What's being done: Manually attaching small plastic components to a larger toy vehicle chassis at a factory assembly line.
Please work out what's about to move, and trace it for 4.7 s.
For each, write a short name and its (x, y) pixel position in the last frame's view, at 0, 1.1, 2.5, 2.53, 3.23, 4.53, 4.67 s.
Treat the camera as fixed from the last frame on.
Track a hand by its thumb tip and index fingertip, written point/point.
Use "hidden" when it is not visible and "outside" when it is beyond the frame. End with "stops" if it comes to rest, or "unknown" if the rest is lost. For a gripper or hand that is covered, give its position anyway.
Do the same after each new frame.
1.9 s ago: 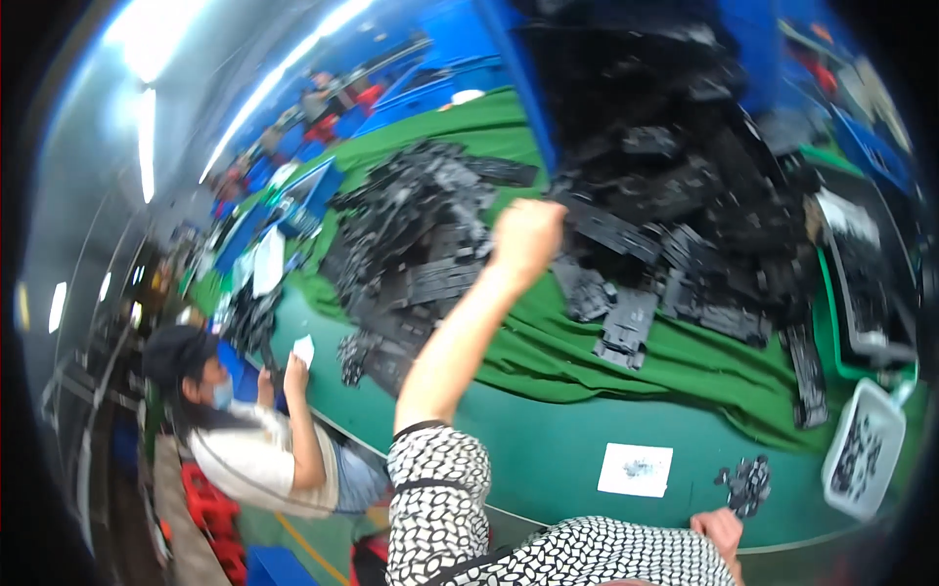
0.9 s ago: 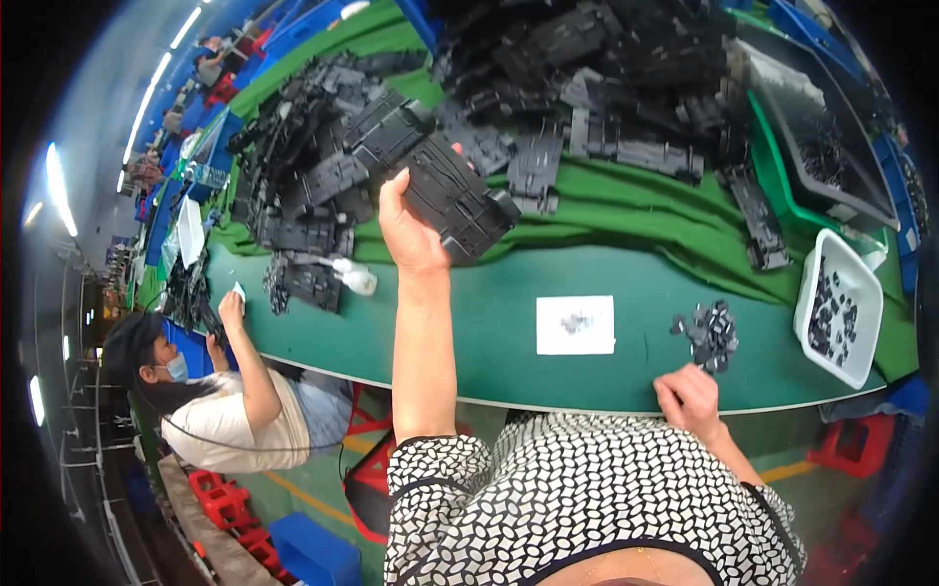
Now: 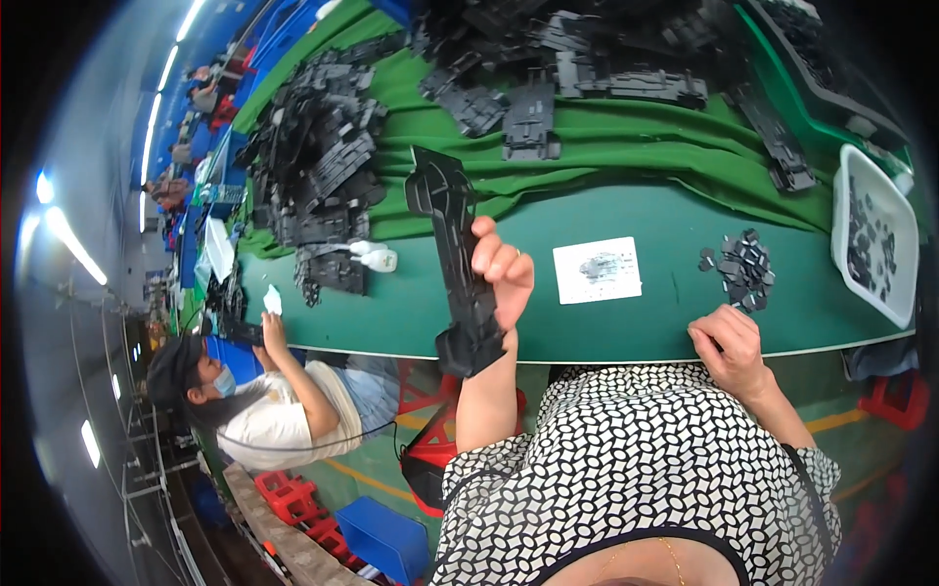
black toy car chassis: (456, 264) (541, 289) (512, 293) (511, 294) hidden (507, 300) (508, 299)
small black plastic tab: hidden hidden (644, 264) (635, 265) (605, 279) (605, 256) (605, 257)
left hand: (455, 244)/(472, 229) (468, 302)/(507, 223) (456, 304)/(503, 247) (455, 305)/(501, 248) unknown
right hand: (695, 332)/(701, 331) (628, 323)/(623, 335) (663, 268)/(657, 256) (655, 267)/(648, 257) (621, 278)/(617, 270) (611, 249)/(617, 251) (614, 249)/(619, 253)

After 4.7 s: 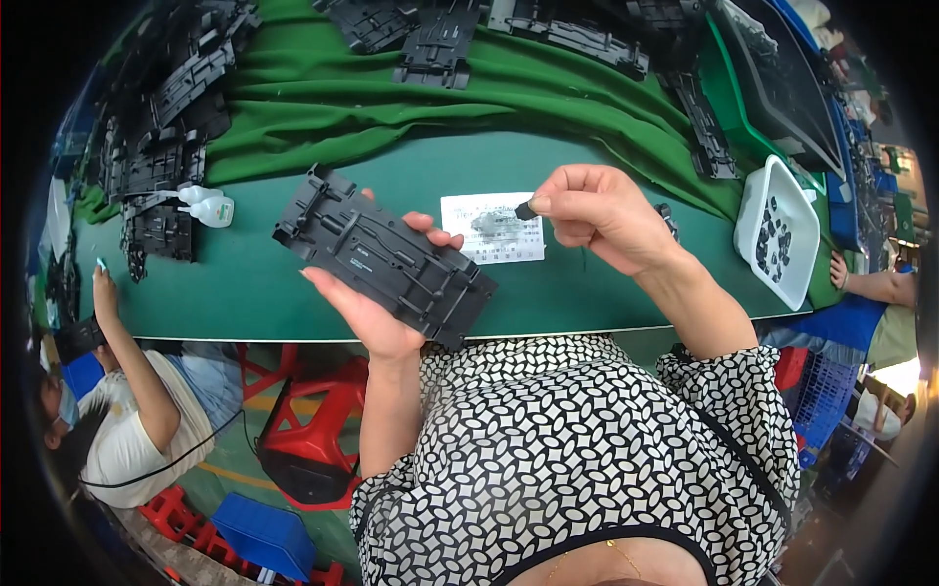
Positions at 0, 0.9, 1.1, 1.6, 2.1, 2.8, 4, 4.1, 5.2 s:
black toy car chassis: (384, 256) (373, 260) (373, 259) (374, 254) (376, 255) (380, 331) hidden hidden (363, 257)
small black plastic tab: (525, 211) (504, 286) (503, 289) (505, 292) (504, 291) (501, 283) hidden hidden hidden
small black plastic tab: hidden (612, 217) (612, 217) (612, 217) (612, 217) (612, 217) (611, 217) (611, 218) (538, 213)
left hand: (299, 273)/(370, 193) (283, 292)/(362, 186) (280, 298)/(362, 185) (283, 312)/(382, 188) (290, 336)/(390, 191) (313, 437)/(347, 242) unknown
right hand: (539, 203)/(543, 208) (546, 303)/(532, 287) (545, 307)/(529, 290) (544, 308)/(535, 298) (545, 312)/(524, 297) (518, 300)/(523, 320) (618, 228)/(622, 220) (618, 227)/(623, 219) (550, 226)/(544, 213)

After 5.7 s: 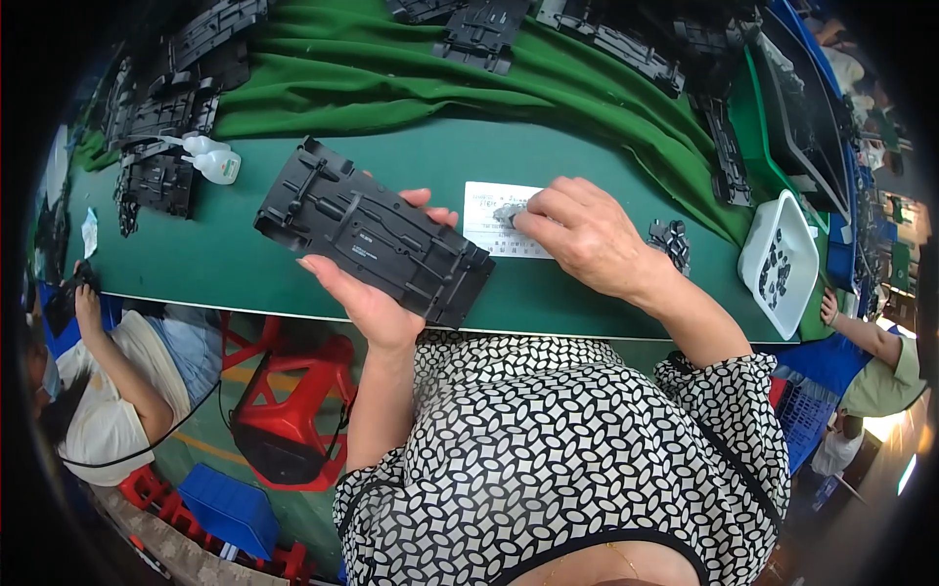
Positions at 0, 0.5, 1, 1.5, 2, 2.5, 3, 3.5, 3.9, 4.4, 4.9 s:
black toy car chassis: (374, 234) (375, 232) (376, 230) (383, 227) (451, 187) (466, 188) (465, 186) (411, 180) (423, 186) (420, 173) (405, 205)
small black plastic tab: (512, 221) (516, 219) (525, 227) (553, 221) (519, 312) (512, 312) (511, 313) (515, 298) (501, 295) hidden hidden
left hand: (296, 262)/(367, 176) (297, 259)/(368, 174) (295, 258)/(367, 173) (289, 237)/(371, 161) (357, 167)/(479, 129) (368, 158)/(518, 149) (374, 158)/(521, 151) (355, 268)/(432, 105) (372, 278)/(433, 112) (350, 271)/(435, 116) (327, 243)/(423, 146)
right hand: (544, 235)/(530, 222) (533, 222)/(535, 210) (543, 233)/(546, 225) (569, 219)/(570, 225) (544, 313)/(532, 305) (545, 313)/(528, 309) (553, 320)/(528, 308) (533, 298)/(525, 310) (520, 297)/(511, 308) (516, 295)/(508, 304) (488, 298)/(482, 310)

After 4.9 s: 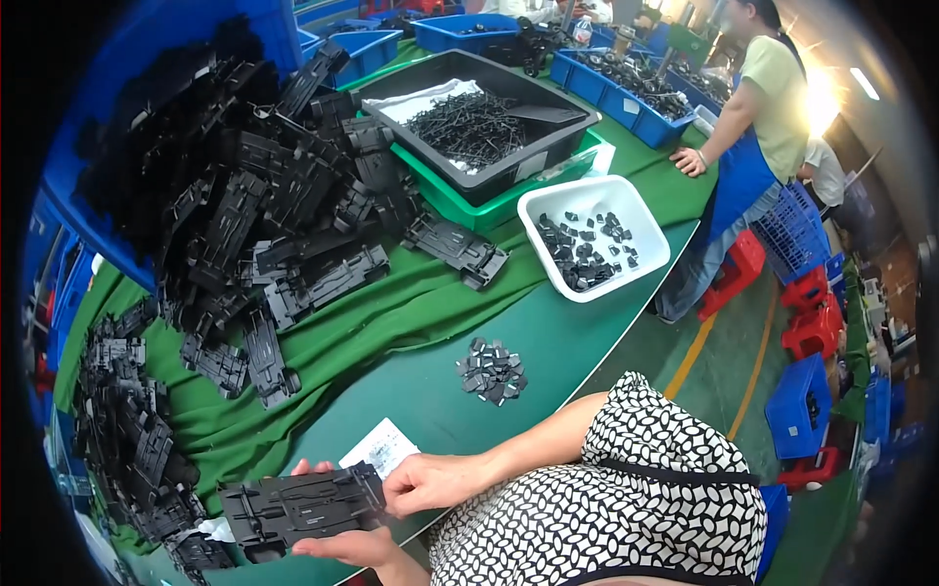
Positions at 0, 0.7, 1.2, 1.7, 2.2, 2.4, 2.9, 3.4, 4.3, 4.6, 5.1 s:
black toy car chassis: (305, 510) (302, 508) (299, 509) (297, 510) (200, 506) (100, 433) (87, 398) hidden hidden hidden hidden
black toy car chassis: (216, 363) (216, 363) (216, 363) (216, 363) (216, 363) (216, 363) (216, 363) (211, 361) (194, 407) (270, 471) (287, 465)
right hand: (396, 512)/(405, 517) (393, 512)/(404, 517) (391, 512)/(403, 518) (427, 472)/(425, 467) (490, 435)/(491, 433) (490, 435)/(492, 433) (485, 444)/(489, 440) (482, 441)/(483, 437) (480, 437)/(484, 436) (432, 422)/(421, 412) (381, 478)/(366, 464)

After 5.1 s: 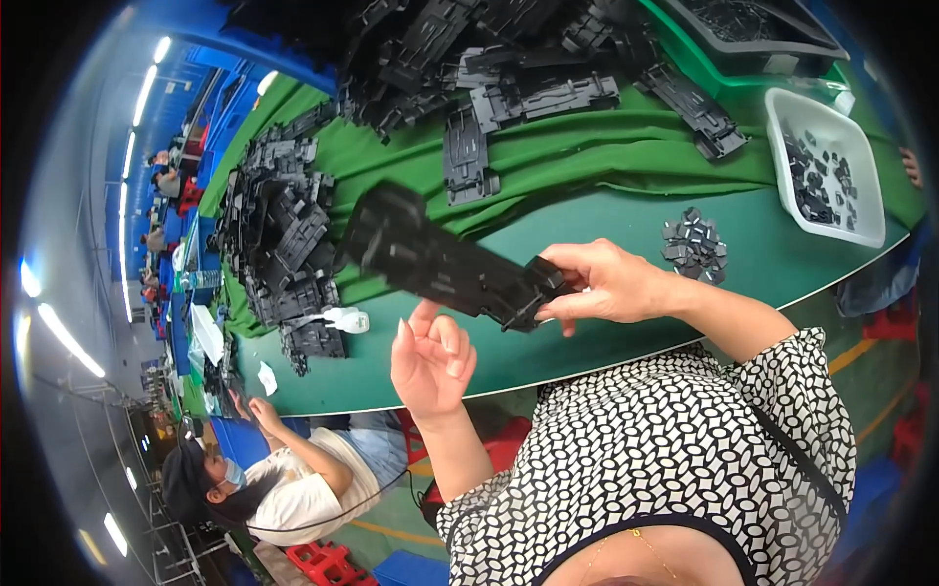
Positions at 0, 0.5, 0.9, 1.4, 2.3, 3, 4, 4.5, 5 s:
black toy car chassis: (452, 264) (481, 303) (470, 323) (480, 325) (466, 330) (447, 338) stops
small black plastic tab: hidden hidden hidden (698, 227) (610, 268) (562, 290) (562, 290) (562, 284) (558, 275)
left hand: (392, 324)/(433, 296) (396, 324)/(438, 255) (400, 347)/(426, 292) (414, 351)/(436, 295) (419, 355)/(448, 294) stops
right hand: (547, 311)/(536, 291) (559, 330)/(556, 330) (722, 240)/(719, 236) (707, 233)/(708, 224) (620, 267)/(614, 263) (592, 291)/(573, 284) (582, 285)/(567, 282) (572, 282)/(567, 279) (572, 272)/(560, 263)

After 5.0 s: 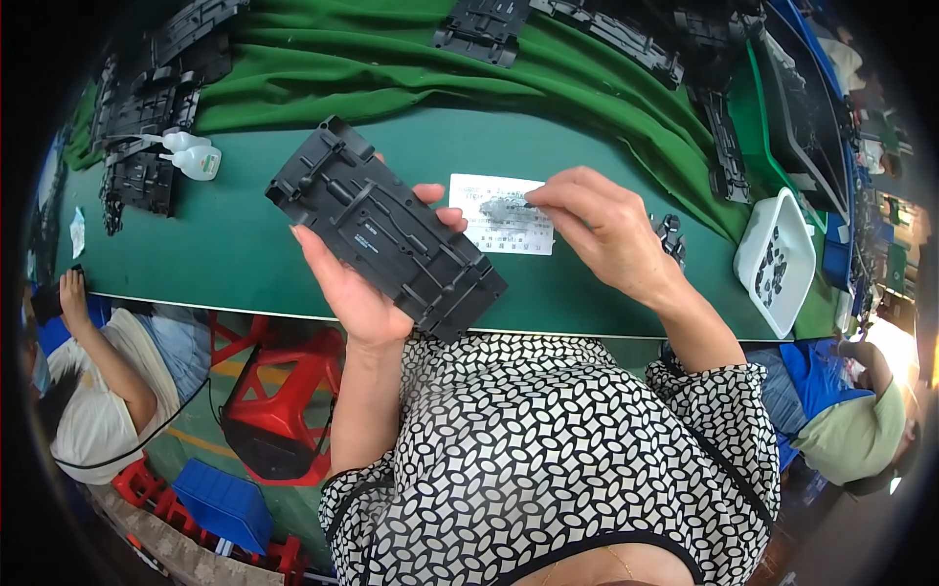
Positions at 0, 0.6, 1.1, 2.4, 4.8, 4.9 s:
black toy car chassis: (386, 231) (385, 230) (385, 230) (386, 234) (376, 279) (379, 283)
small black plastic tab: (530, 204) (527, 197) (517, 210) (536, 205) (512, 273) (515, 272)
left hand: (294, 230)/(381, 156) (295, 229)/(382, 156) (296, 228)/(384, 157) (287, 231)/(365, 157) (272, 374)/(350, 185) (274, 383)/(348, 191)
right hand: (550, 211)/(540, 193) (545, 197)/(543, 189) (535, 208)/(532, 199) (551, 203)/(543, 196) (551, 288)/(544, 280) (551, 283)/(545, 279)

